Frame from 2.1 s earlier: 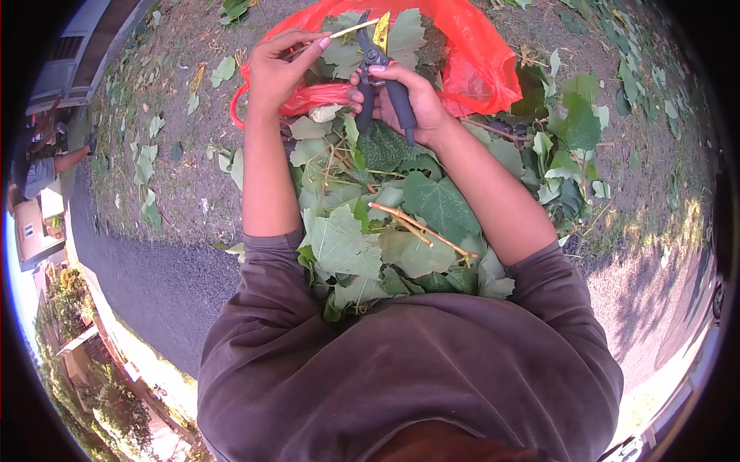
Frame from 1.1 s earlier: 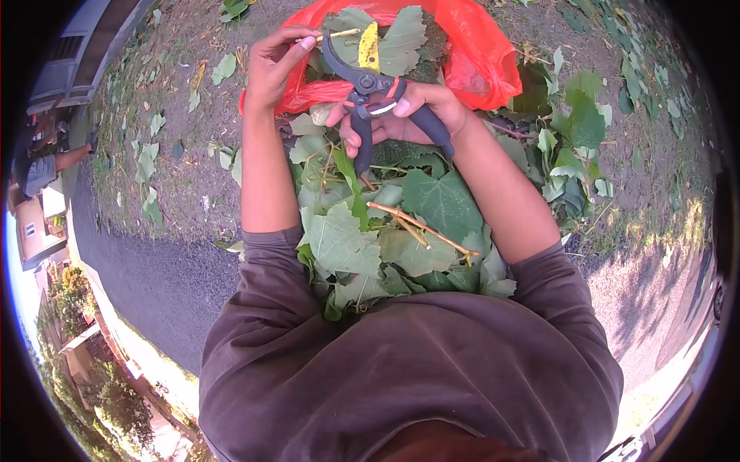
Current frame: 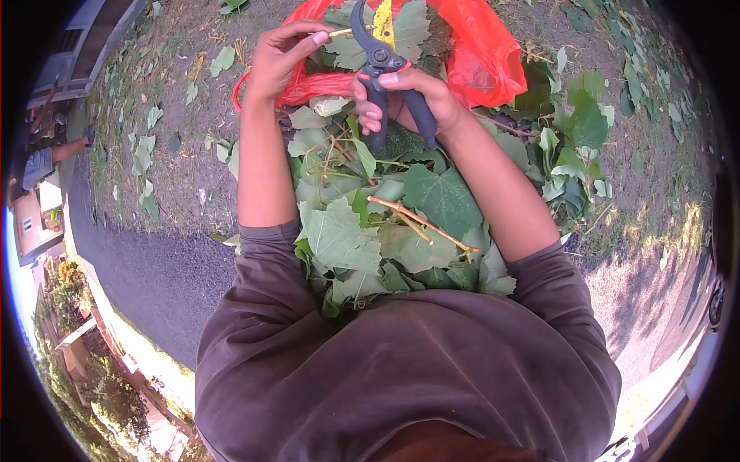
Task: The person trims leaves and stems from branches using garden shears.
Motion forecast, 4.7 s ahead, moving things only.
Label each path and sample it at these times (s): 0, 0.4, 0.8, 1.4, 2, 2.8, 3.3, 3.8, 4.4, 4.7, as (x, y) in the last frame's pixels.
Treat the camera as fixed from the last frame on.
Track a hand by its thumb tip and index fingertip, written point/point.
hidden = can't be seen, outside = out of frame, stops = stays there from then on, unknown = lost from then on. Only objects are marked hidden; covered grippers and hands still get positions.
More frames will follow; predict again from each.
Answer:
garden shears with yellow blade: (384, 64) (387, 67) (385, 68) (385, 77) (389, 71) (405, 41) (400, 50) (387, 57) (375, 73) (370, 68)
thin pale green stem: (340, 32) (336, 36) (338, 36) (347, 40) (346, 35) (351, 10) (375, 28) (350, 33) (336, 51) (336, 48)
left hand: (321, 39)/(327, 30) (318, 39)/(324, 33) (318, 40)/(325, 32) (331, 42)/(339, 36) (320, 39)/(328, 33) (330, 20)/(332, 9) (364, 38)/(367, 24) (341, 44)/(334, 38) (321, 63)/(324, 54) (317, 60)/(320, 55)
right hand: (387, 78)/(360, 97) (383, 90)/(370, 103) (379, 91)/(373, 104) (412, 93)/(362, 115) (389, 85)/(384, 108) (391, 56)/(373, 47) (377, 59)/(370, 57) (363, 65)/(367, 75) (360, 94)/(361, 89) (357, 89)/(352, 93)

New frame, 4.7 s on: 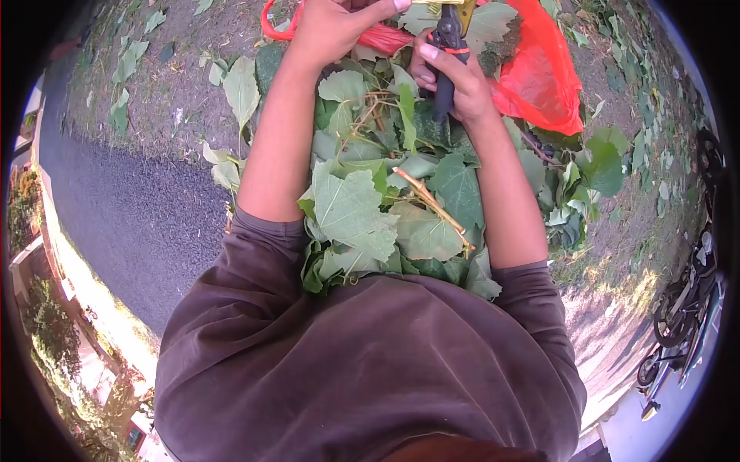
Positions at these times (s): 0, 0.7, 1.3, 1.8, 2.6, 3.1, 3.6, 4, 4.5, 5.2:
garden shears with yellow blade: (450, 38) (443, 39) (440, 33) (437, 38) stops
thin pale green stem: (425, 2) (429, 6) (408, 7) (392, 9) hidden hidden hidden hidden hidden hidden
right hand: (428, 52)/(417, 53) (421, 39)/(412, 52) (423, 39)/(406, 48) (415, 40)/(408, 54) (423, 39)/(403, 43) (414, 39)/(411, 52) (421, 39)/(400, 45) (414, 39)/(406, 53) (418, 34)/(400, 47) (410, 42)/(404, 57)

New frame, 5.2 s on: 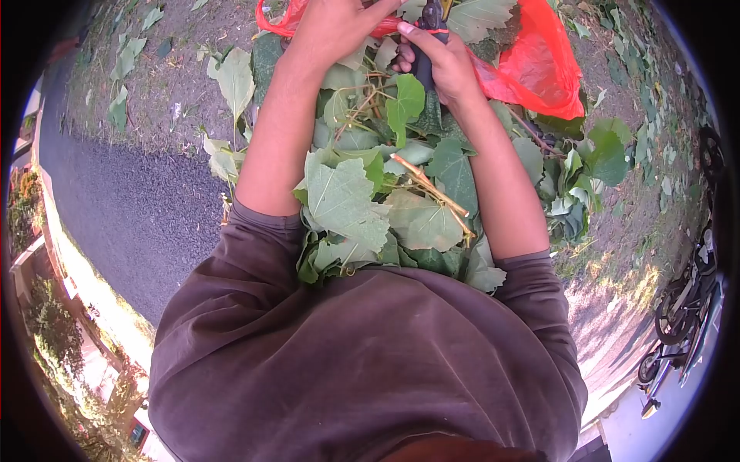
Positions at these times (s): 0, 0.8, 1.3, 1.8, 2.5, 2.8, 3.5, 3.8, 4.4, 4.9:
thin pale green stem: hidden (374, 2) hidden hidden (372, 2) outside outside outside outside outside
left hand: outside outside outside outside/(402, 0) outside (404, 1)/(396, 1) outside outside outside outside
right hand: (406, 28)/(400, 44) (399, 34)/(404, 48) (408, 30)/(386, 38) (397, 34)/(402, 51) (410, 27)/(393, 37) (405, 26)/(395, 39) (405, 27)/(393, 41) (397, 30)/(396, 48) (403, 26)/(399, 43) (400, 29)/(395, 38)

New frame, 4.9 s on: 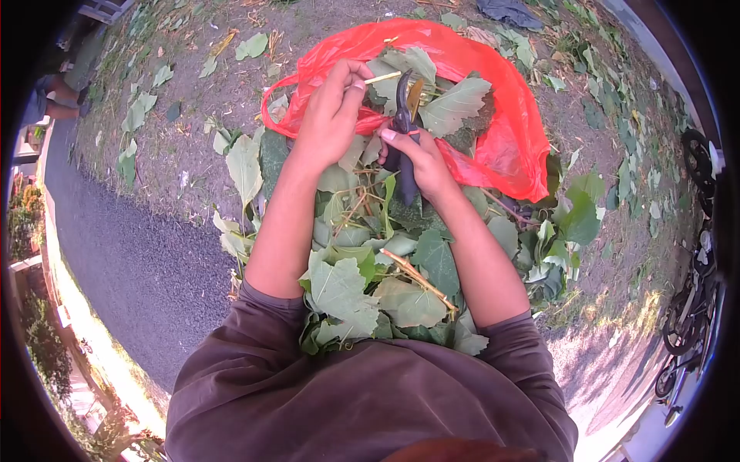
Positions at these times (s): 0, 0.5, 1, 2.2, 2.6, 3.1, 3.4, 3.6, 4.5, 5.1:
thin pale green stem: (379, 79) (396, 96) (393, 98) (388, 90) (386, 86) (391, 89) (392, 98) (393, 97) stops
left hand: (364, 84)/(368, 79) (381, 103)/(383, 98) (385, 105)/(384, 102) (378, 92)/(375, 81) (374, 88)/(366, 68) (381, 95)/(373, 73) (384, 102)/(381, 82) (385, 102)/(382, 82) (379, 92)/(375, 82) (383, 97)/(381, 88)

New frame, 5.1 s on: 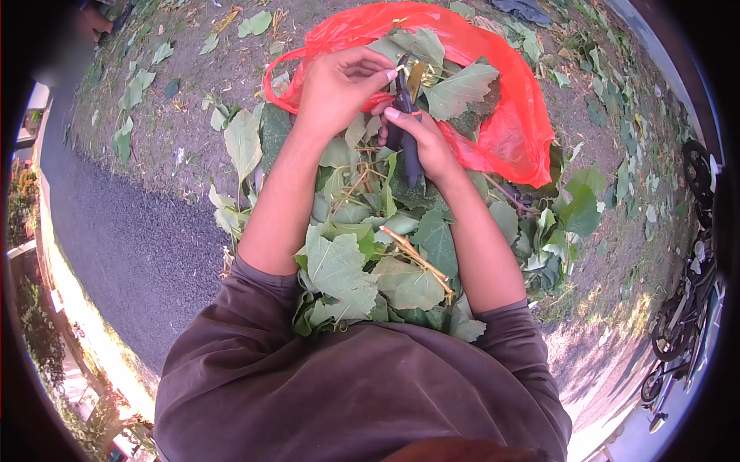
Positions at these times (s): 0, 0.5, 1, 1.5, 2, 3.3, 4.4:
left hand: (390, 74)/(388, 65) (383, 67)/(386, 56) (384, 76)/(388, 67) (393, 79)/(396, 66) (393, 80)/(392, 71) (398, 77)/(399, 67) (400, 89)/(410, 64)
right hand: (389, 110)/(376, 119) (380, 115)/(381, 124) (381, 113)/(379, 120) (377, 111)/(380, 119) (386, 111)/(380, 117) (383, 110)/(384, 127) (390, 126)/(376, 120)

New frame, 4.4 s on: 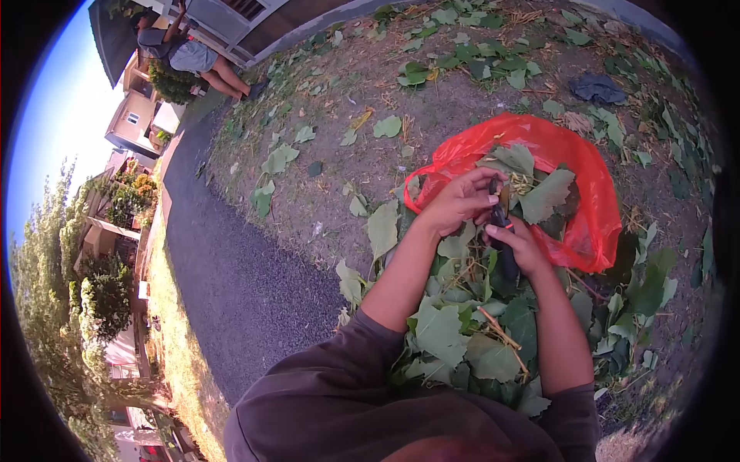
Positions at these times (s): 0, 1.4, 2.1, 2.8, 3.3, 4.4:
garden shears with yellow blade: (501, 219) hidden (500, 218) (496, 218) (498, 219) (518, 212)
left hand: (496, 199)/(504, 178) (494, 194)/(499, 169) (491, 196)/(502, 172) (498, 200)/(501, 176) (496, 199)/(500, 177) (502, 140)/(500, 130)

